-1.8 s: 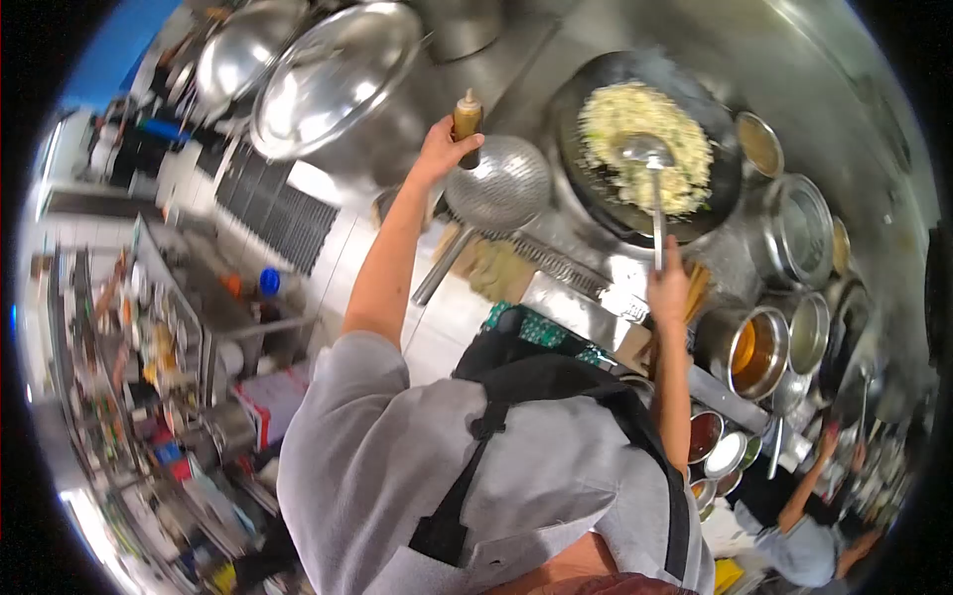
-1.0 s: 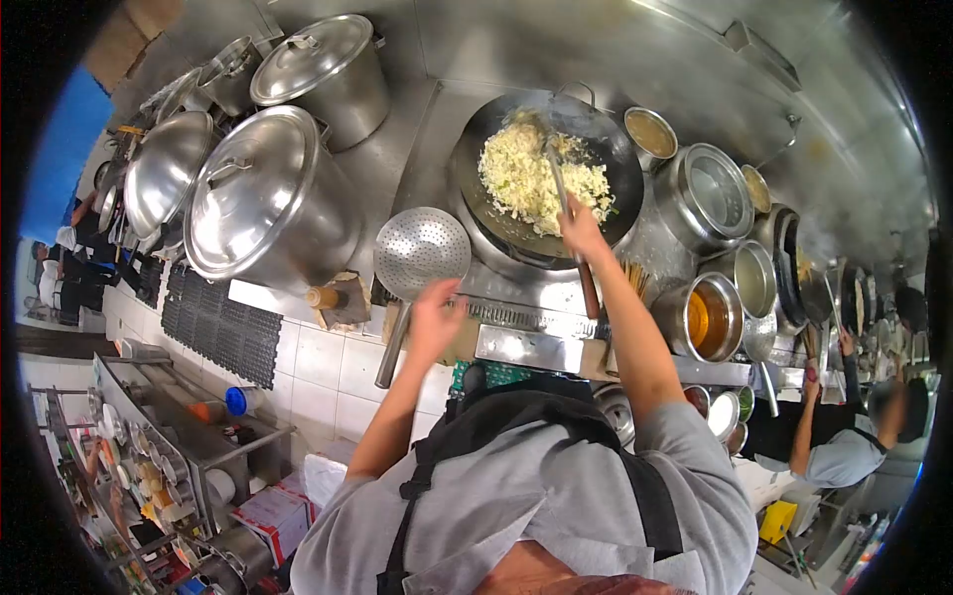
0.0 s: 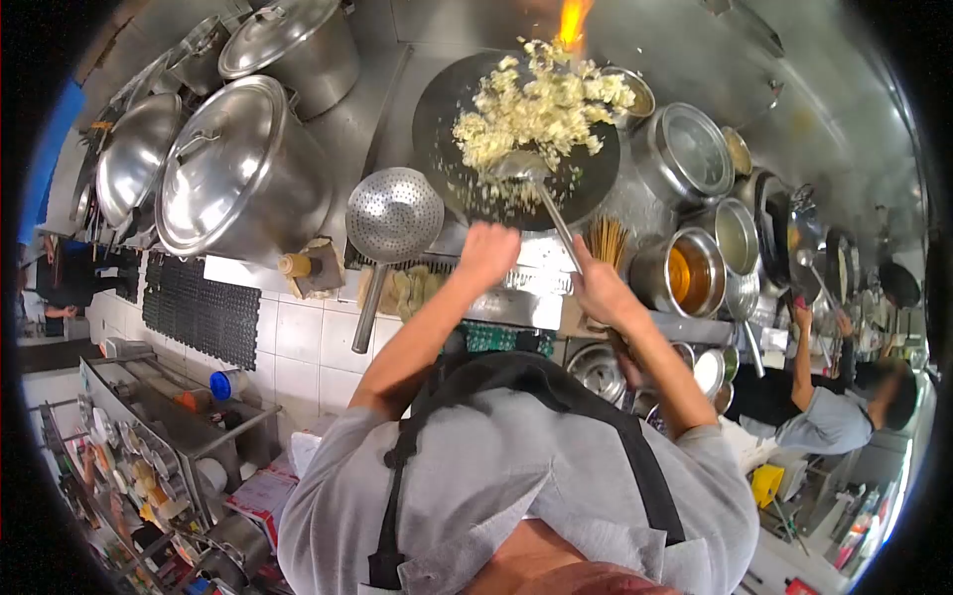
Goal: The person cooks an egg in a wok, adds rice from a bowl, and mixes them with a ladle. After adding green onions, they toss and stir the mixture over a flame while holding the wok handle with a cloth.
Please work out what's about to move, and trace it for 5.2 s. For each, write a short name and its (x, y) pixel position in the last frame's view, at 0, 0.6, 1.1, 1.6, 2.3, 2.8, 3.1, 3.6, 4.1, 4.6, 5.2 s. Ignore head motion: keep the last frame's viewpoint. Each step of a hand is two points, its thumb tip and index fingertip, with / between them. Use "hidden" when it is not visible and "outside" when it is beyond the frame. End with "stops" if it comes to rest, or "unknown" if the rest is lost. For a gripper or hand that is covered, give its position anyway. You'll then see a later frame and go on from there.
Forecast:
black wok: (515, 141) (519, 149) (522, 149) (515, 165) (504, 182) (516, 150) (505, 192) (517, 163) (524, 149) (518, 131) (525, 130)
steel ladle with wooden handle: (566, 238) (567, 231) (559, 204) (587, 215) (627, 96) (525, 101) (626, 87) (555, 106) (533, 95) (599, 43) (544, 99)
left hand: (515, 246)/(502, 252) (537, 242)/(521, 244) (519, 260)/(502, 261) (515, 277)/(495, 278) (494, 279)/(467, 279) (510, 245)/(491, 246) (508, 293)/(487, 290) (529, 250)/(507, 251) (526, 250)/(509, 253) (520, 222)/(518, 209) (416, 296)/(401, 269)
right hand: (576, 280)/(582, 236) (579, 267)/(583, 224) (573, 248)/(579, 206) (588, 239)/(578, 197) (666, 5)/(660, 7) (510, 57)/(521, 61) (621, 4)/(613, 13) (528, 57)/(531, 72) (510, 61)/(519, 85) outside (526, 75)/(523, 74)

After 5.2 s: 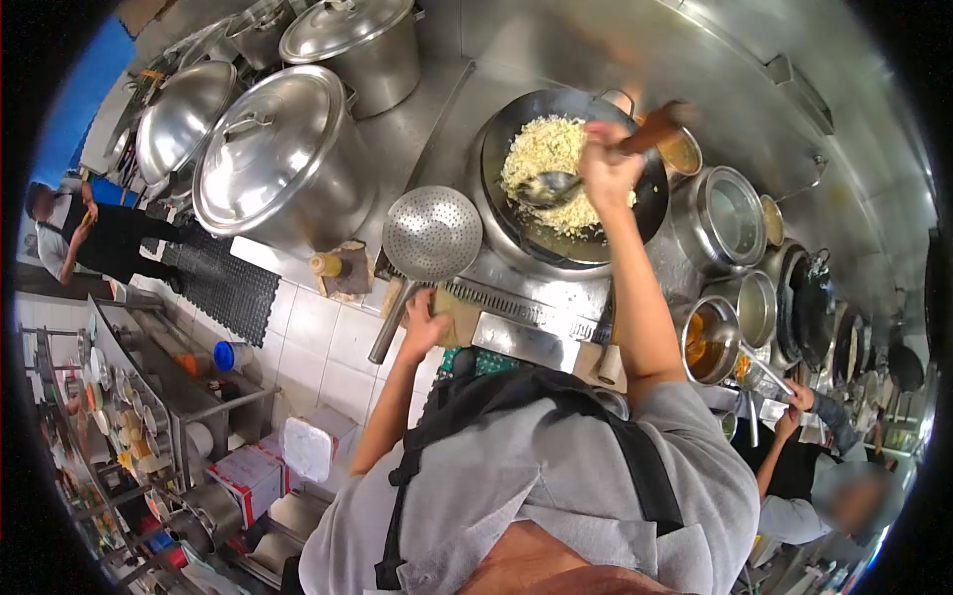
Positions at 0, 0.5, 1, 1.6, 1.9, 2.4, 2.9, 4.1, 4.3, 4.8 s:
black wok: (575, 176) (575, 176) (575, 176) (575, 176) (575, 176) (575, 176) (576, 176) (563, 201) (577, 176) (580, 175)
steel ladle with wooden handle: (603, 158) (582, 111) (600, 139) (606, 227) (602, 243) (607, 219) (605, 260) (602, 278) (607, 309) (603, 239)
olive-green cloth: (451, 317) (424, 331) (430, 336) (444, 338) (444, 319) (453, 332) (532, 257) (520, 315) (540, 268) (463, 335)
left hand: (440, 319)/(430, 290) (402, 324)/(443, 303) (412, 320)/(453, 294) (425, 325)/(460, 308) (429, 303)/(462, 290) (437, 316)/(468, 313) (536, 228)/(542, 239) (522, 301)/(530, 296) (539, 250)/(544, 252) (449, 313)/(472, 318)
right hand: (591, 131)/(588, 128) (564, 90)/(559, 86) (587, 123)/(583, 118) (606, 227)/(598, 230) (613, 282)/(618, 248) (609, 230)/(612, 201) (615, 311)/(625, 268) (599, 307)/(616, 271) (617, 360)/(622, 319) (600, 248)/(602, 231)

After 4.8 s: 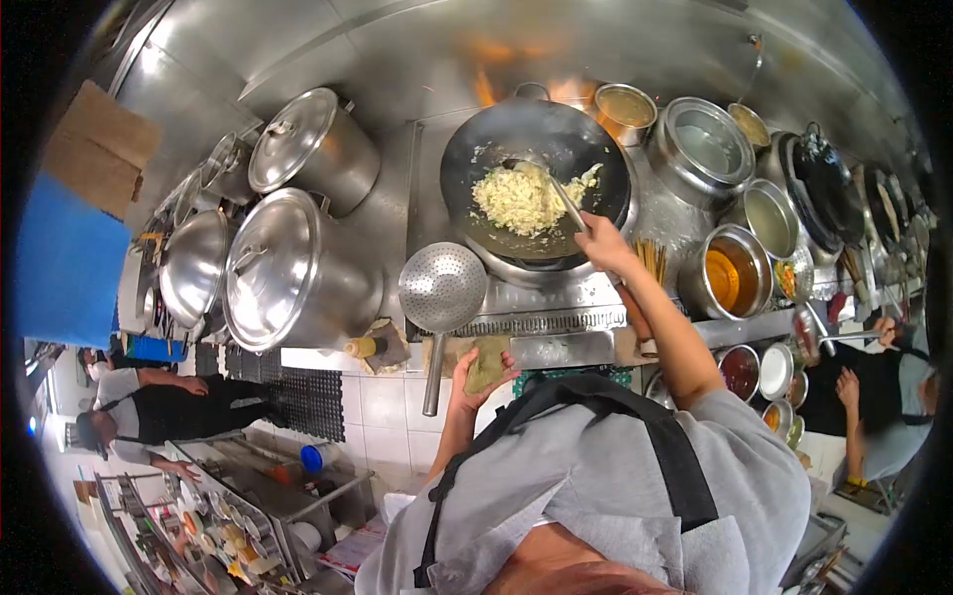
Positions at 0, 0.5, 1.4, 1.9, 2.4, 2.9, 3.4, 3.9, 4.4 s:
black wok: (535, 180) (535, 180) (528, 207) (529, 208) (525, 184) (525, 184) (531, 181) (525, 209) (528, 199)
steel ladle with wooden handle: (581, 226) (570, 239) (587, 283) (602, 267) (552, 234) (648, 242) (601, 260) (589, 246) (586, 251)
olive-green cloth: (487, 363) (517, 305) (529, 301) (532, 317) (499, 346) (499, 329) (540, 268) (530, 316) (533, 300)
left hand: (473, 350)/(498, 346) (499, 280)/(518, 282) (529, 289)/(533, 284) (533, 303)/(540, 294) (499, 340)/(504, 328) (484, 310)/(501, 311) (538, 254)/(543, 255) (530, 307)/(536, 299) (533, 289)/(537, 283)
right hand: (580, 236)/(578, 219) (596, 265)/(580, 230) (598, 311)/(597, 271) (620, 305)/(618, 269) (561, 251)/(553, 221) (668, 268)/(658, 234) (604, 295)/(608, 262) (598, 275)/(599, 240) (606, 291)/(601, 253)

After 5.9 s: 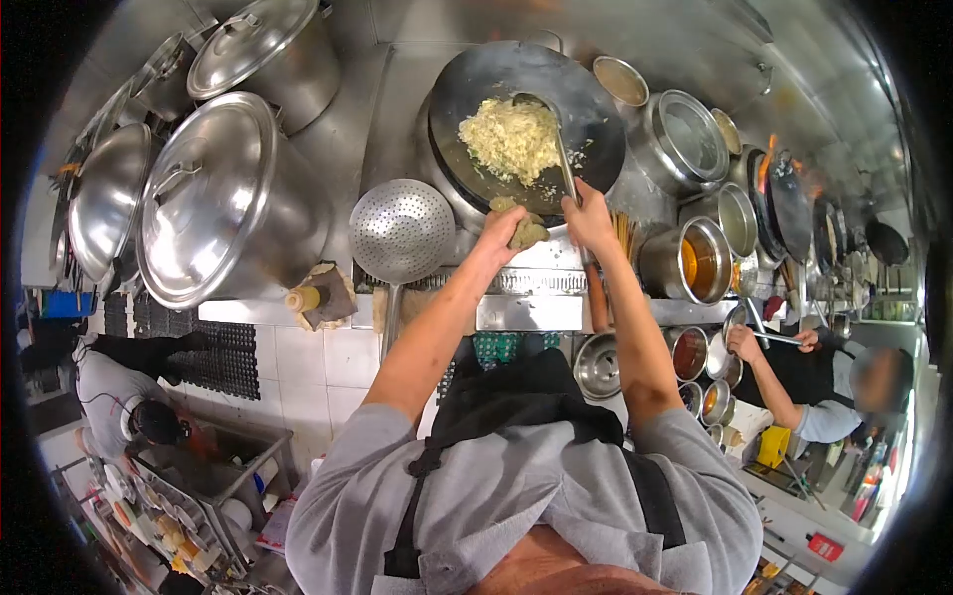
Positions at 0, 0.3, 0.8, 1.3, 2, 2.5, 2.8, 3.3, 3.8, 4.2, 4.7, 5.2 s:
black wok: (527, 128) (523, 129) (526, 129) (535, 130) (545, 130) (522, 167) (525, 156) (535, 151) (534, 165) (534, 129) (528, 147) (530, 185)
steel ladle with wooden handle: (570, 184) (568, 178) (577, 206) (573, 190) (565, 162) (601, 245) (596, 205) (579, 216) (595, 221) (634, 202) (580, 227) (583, 227)
olive-green cloth: (521, 226) (522, 225) (521, 226) (518, 226) (519, 227) (526, 265) (515, 281) (524, 265) (520, 292) (525, 229) (522, 241) (512, 312)
left hand: (526, 212)/(528, 211) (527, 212)/(528, 210) (526, 210)/(526, 210) (524, 212)/(524, 211) (524, 209)/(520, 211) (531, 245)/(530, 246) (517, 266)/(522, 262) (524, 248)/(526, 243) (526, 272)/(526, 254) (528, 211)/(527, 211) (525, 228)/(525, 228) (516, 286)/(520, 272)
right hand: (569, 199)/(573, 180) (562, 188)/(559, 178) (583, 220)/(575, 220) (568, 199)/(564, 200) (573, 176)/(564, 149) (626, 293)/(621, 251) (615, 253)/(615, 207) (592, 264)/(595, 219) (611, 262)/(614, 216) (631, 220)/(643, 192) (586, 268)/(595, 231) (590, 269)/(600, 228)

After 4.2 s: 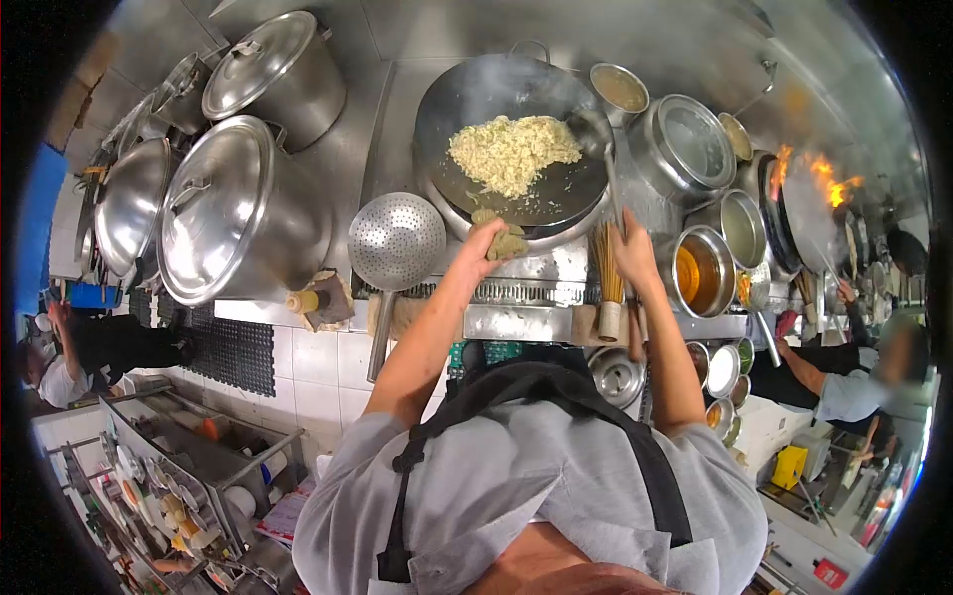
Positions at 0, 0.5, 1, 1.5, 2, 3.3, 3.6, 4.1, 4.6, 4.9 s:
black wok: (514, 141) (506, 158) (507, 196) (505, 192) (511, 168) (516, 141) (516, 141) (516, 141) (500, 178) (512, 173)
steel ladle with wooden handle: (618, 211) (558, 238) (561, 237) (563, 241) (581, 245) (572, 194) (591, 205) (601, 159) (567, 257) (559, 202)
olive-green cloth: (503, 239) (498, 252) (487, 321) (491, 317) (499, 284) (443, 343) (446, 332) (489, 260) (499, 270) (501, 290)
left hand: (506, 222)/(507, 222) (500, 239)/(502, 239) (490, 295)/(498, 282) (495, 300)/(499, 290) (502, 268)/(508, 262) (443, 330)/(451, 324) (446, 325)/(455, 318) (472, 230)/(490, 237) (502, 248)/(506, 247) (501, 281)/(506, 272)
right hand: (615, 230)/(628, 200) (565, 279)/(574, 241) (569, 280)/(580, 238) (579, 290)/(581, 243) (605, 301)/(605, 253) (575, 208)/(568, 194) (598, 215)/(596, 215) (593, 179)/(599, 162) (589, 306)/(587, 266) (578, 254)/(578, 215)

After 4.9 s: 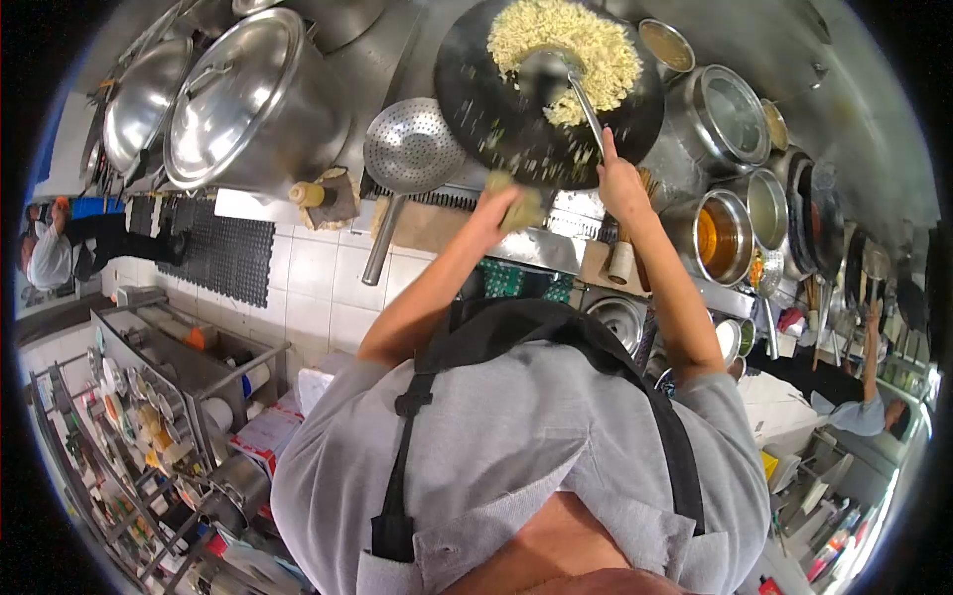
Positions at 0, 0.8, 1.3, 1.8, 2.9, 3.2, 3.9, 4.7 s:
black wok: (548, 89) (549, 86) (552, 82) (547, 97) (556, 66) (538, 86) (548, 73) (545, 56)
steel ladle with wooden handle: (593, 125) (580, 160) (588, 134) (597, 151) (595, 170) (597, 200) (591, 156) outside
olive-green cloth: (518, 204) (528, 173) (523, 192) (504, 221) (535, 153) (536, 172) (528, 167) (523, 148)
left hand: (520, 194)/(526, 187) (533, 157)/(538, 159) (526, 183)/(532, 179) (520, 196)/(526, 191) (538, 136)/(541, 141) (537, 153)/(540, 154) (533, 155)/(536, 154) (530, 132)/(534, 129)
right hand: (604, 180)/(610, 143) (603, 210)/(601, 160) (604, 188)/(608, 142) (601, 187)/(614, 147) (597, 223)/(612, 188) (622, 250)/(620, 206) (603, 203)/(612, 165) outside

